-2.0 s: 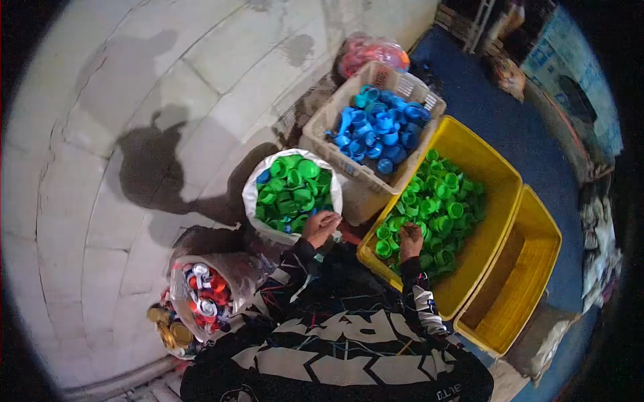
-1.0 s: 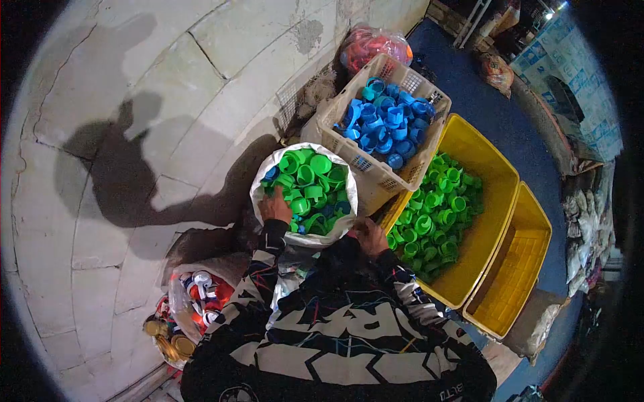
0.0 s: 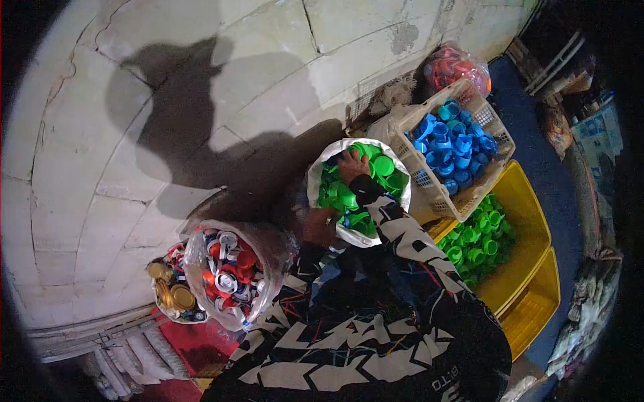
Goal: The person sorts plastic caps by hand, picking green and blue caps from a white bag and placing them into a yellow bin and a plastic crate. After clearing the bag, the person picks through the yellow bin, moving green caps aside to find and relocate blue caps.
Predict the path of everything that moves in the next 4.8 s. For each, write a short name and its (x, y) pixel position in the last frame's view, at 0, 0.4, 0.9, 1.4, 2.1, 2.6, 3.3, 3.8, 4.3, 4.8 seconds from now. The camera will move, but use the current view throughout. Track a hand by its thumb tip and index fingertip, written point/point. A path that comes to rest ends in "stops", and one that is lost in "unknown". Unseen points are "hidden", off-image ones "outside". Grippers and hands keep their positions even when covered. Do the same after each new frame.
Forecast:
light blue cap with loop: hidden hidden hidden (407, 201) (416, 237) (413, 233) (380, 199) (400, 207) (428, 225) (425, 233)
small blue cap: hidden hidden hidden hidden hidden (367, 195) (341, 206) (375, 199) (395, 219) (405, 216)
left hand: (336, 218)/(336, 211) (347, 213)/(347, 204) (338, 221)/(336, 209) (377, 221)/(383, 208) (366, 212)/(372, 210) (363, 202)/(359, 198) (336, 214)/(331, 208) (374, 207)/(373, 201) (387, 217)/(385, 211) (408, 226)/(410, 219)
right hand: (343, 168)/(342, 163) (347, 169)/(346, 165) (342, 166)/(340, 161) (416, 210)/(418, 206) (422, 248)/(424, 247) (418, 241)/(420, 236) (380, 217)/(379, 212) (411, 218)/(408, 216) (436, 236)/(431, 235) (434, 243)/(426, 239)

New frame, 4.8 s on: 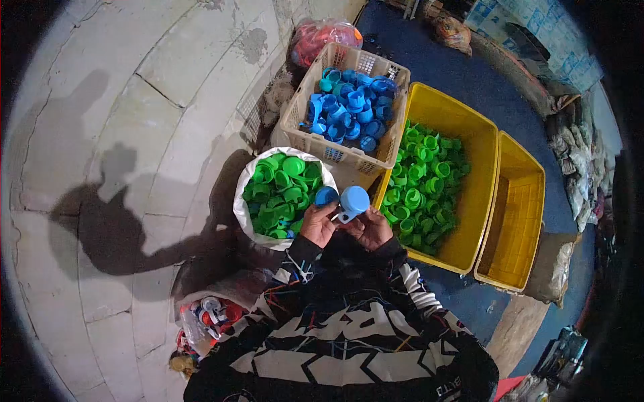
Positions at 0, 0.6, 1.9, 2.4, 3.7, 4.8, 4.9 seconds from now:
light blue cap with loop: (353, 201) (359, 152) (372, 107) hidden hidden hidden hidden
small blue cap: (325, 198) (335, 140) (335, 93) hidden hidden hidden hidden
green cap with handle: hidden hidden hidden hidden hidden (316, 179) (301, 169)
left hand: (332, 205)/(332, 197) (343, 143)/(340, 136) (325, 82)/(323, 83) (274, 177)/(268, 175) (247, 218)/(245, 213) (281, 220)/(276, 216) (277, 225)/(270, 222)
right hand: (366, 204)/(357, 205) (372, 158)/(362, 152) (383, 101)/(377, 99) (364, 167)/(364, 162) (288, 177)/(295, 162) (322, 191)/(319, 180) (313, 186)/(304, 178)

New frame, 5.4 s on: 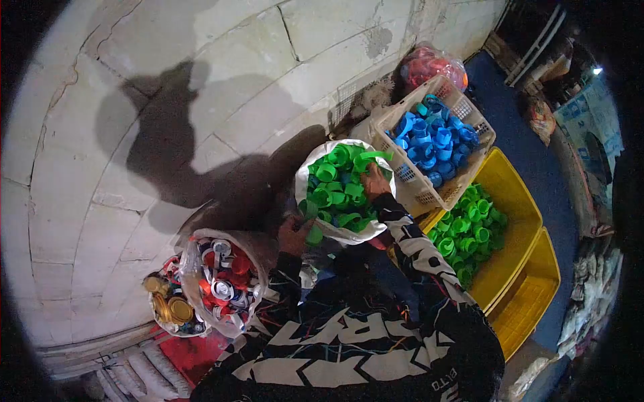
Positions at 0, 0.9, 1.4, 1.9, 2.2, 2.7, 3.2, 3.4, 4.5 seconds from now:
white bag of caps: (344, 192) (344, 192) (344, 192) (344, 192) (349, 190) (340, 200) (338, 201) (336, 202) (345, 196)
green flip-top cap: (311, 222) (417, 246) (475, 252) hidden hidden hidden hidden hidden hidden
green cap with handle: (366, 161) (439, 275) (482, 275) hidden hidden hidden hidden hidden hidden
left hand: (313, 221)/(304, 220) (418, 241)/(415, 240) (474, 248)/(467, 239) (394, 209)/(390, 205) (346, 144)/(341, 135) (346, 141)/(340, 142) (321, 156)/(309, 151) (312, 175)/(300, 174) (306, 224)/(303, 212)
right hand: (363, 180)/(362, 172) (425, 280)/(429, 279) (467, 284)/(476, 278) (434, 271)/(437, 267) (393, 190)/(399, 186) (379, 167)/(381, 165) (383, 198)/(398, 201) (374, 214)/(385, 217) (360, 226)/(360, 230)

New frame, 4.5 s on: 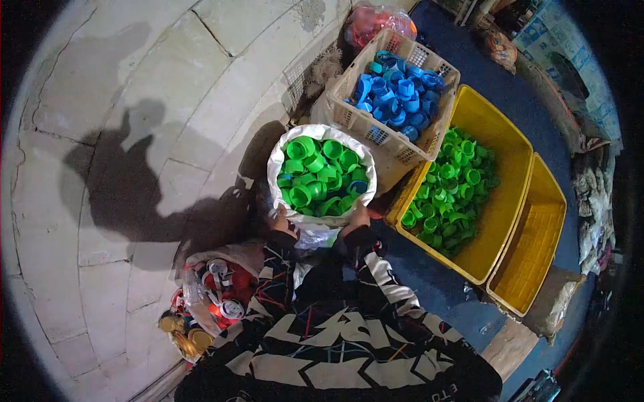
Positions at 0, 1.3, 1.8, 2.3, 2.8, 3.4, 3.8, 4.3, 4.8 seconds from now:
bunch of green caps: hidden (297, 169) (297, 169) (294, 183) (276, 167) (289, 150) (307, 158) (397, 193) (474, 157)
wide green cap: hidden (337, 202) (337, 202) (340, 204) (341, 203) (355, 193) (368, 160) (417, 190) (473, 157)
left hand: (291, 217)/(285, 207) (273, 173)/(273, 179) (270, 183)/(270, 187) (301, 191)/(289, 179) (286, 177)/(288, 167) (296, 159)/(291, 156) (291, 162)/(299, 154) (381, 185)/(392, 184) (468, 145)/(472, 147)
right hand: (346, 204)/(348, 207) (380, 170)/(374, 177) (380, 167)/(381, 171) (348, 215)/(338, 205) (353, 213)/(346, 199) (368, 203)/(368, 192) (366, 182)/(368, 178) (424, 209)/(421, 205) (483, 169)/(483, 166)

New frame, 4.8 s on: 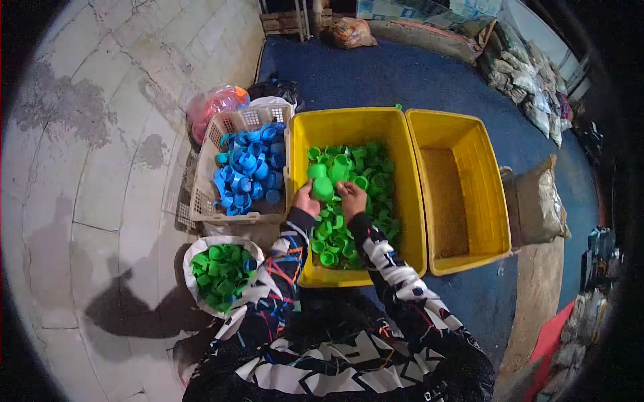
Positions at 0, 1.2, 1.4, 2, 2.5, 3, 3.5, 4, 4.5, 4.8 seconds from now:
green cap with ring handle: hidden (197, 266) (200, 259) (194, 279) (198, 295) (210, 294) (247, 265) (256, 269) (276, 287) (320, 273)
pair of green caps: hidden hidden hidden hidden hidden hidden (193, 276) (195, 278) (249, 277) (292, 258)
left hand: (309, 178)/(317, 175) (203, 272)/(201, 276) (203, 256)/(192, 263) (184, 282)/(187, 277) (181, 301)/(183, 294) (196, 295)/(196, 289) (207, 280)/(199, 274) (187, 282)/(191, 275) (232, 279)/(240, 273) (275, 260)/(286, 255)
right hand: (338, 185)/(339, 181) (271, 281)/(269, 276) (265, 292)/(264, 288) (258, 288)/(256, 282) (201, 302)/(196, 281) (211, 294)/(206, 280) (245, 261)/(239, 260) (253, 271)/(250, 264) (270, 291)/(270, 279) (318, 276)/(317, 266)

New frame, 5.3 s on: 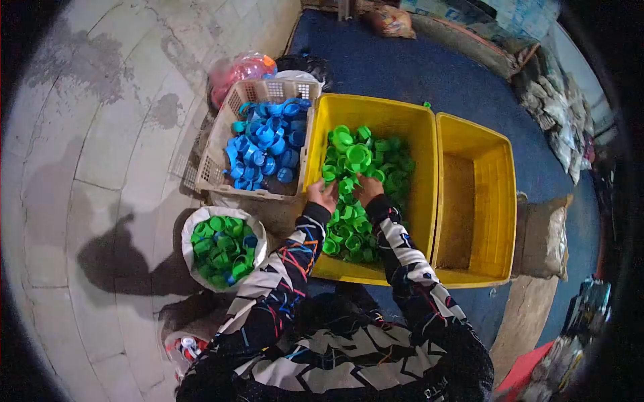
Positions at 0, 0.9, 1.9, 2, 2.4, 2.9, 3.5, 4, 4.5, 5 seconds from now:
blue spout cap: (250, 242) (250, 242) (216, 244) (220, 245) (237, 259) (236, 258) (217, 248) (225, 249) (235, 194) hidden
round blue cap: (231, 279) (231, 279) (223, 276) (224, 276) (226, 275) (209, 262) (211, 261) (211, 255) (224, 201) hidden
left hand: (319, 179)/(325, 180) (231, 288)/(229, 284) (230, 281)/(216, 276) (231, 282)/(217, 275) (233, 281)/(217, 272) (206, 270)/(195, 263) (208, 272)/(204, 266) (212, 265)/(212, 263) (226, 214)/(224, 209) (197, 208)/(187, 201)
right hand: (363, 175)/(363, 172) (262, 242)/(263, 239) (224, 244)/(227, 245) (227, 246)/(231, 246) (242, 261)/(245, 260) (240, 260)/(243, 248) (221, 265)/(222, 257) (234, 267)/(233, 262) (247, 214)/(244, 207) (256, 180)/(257, 165)

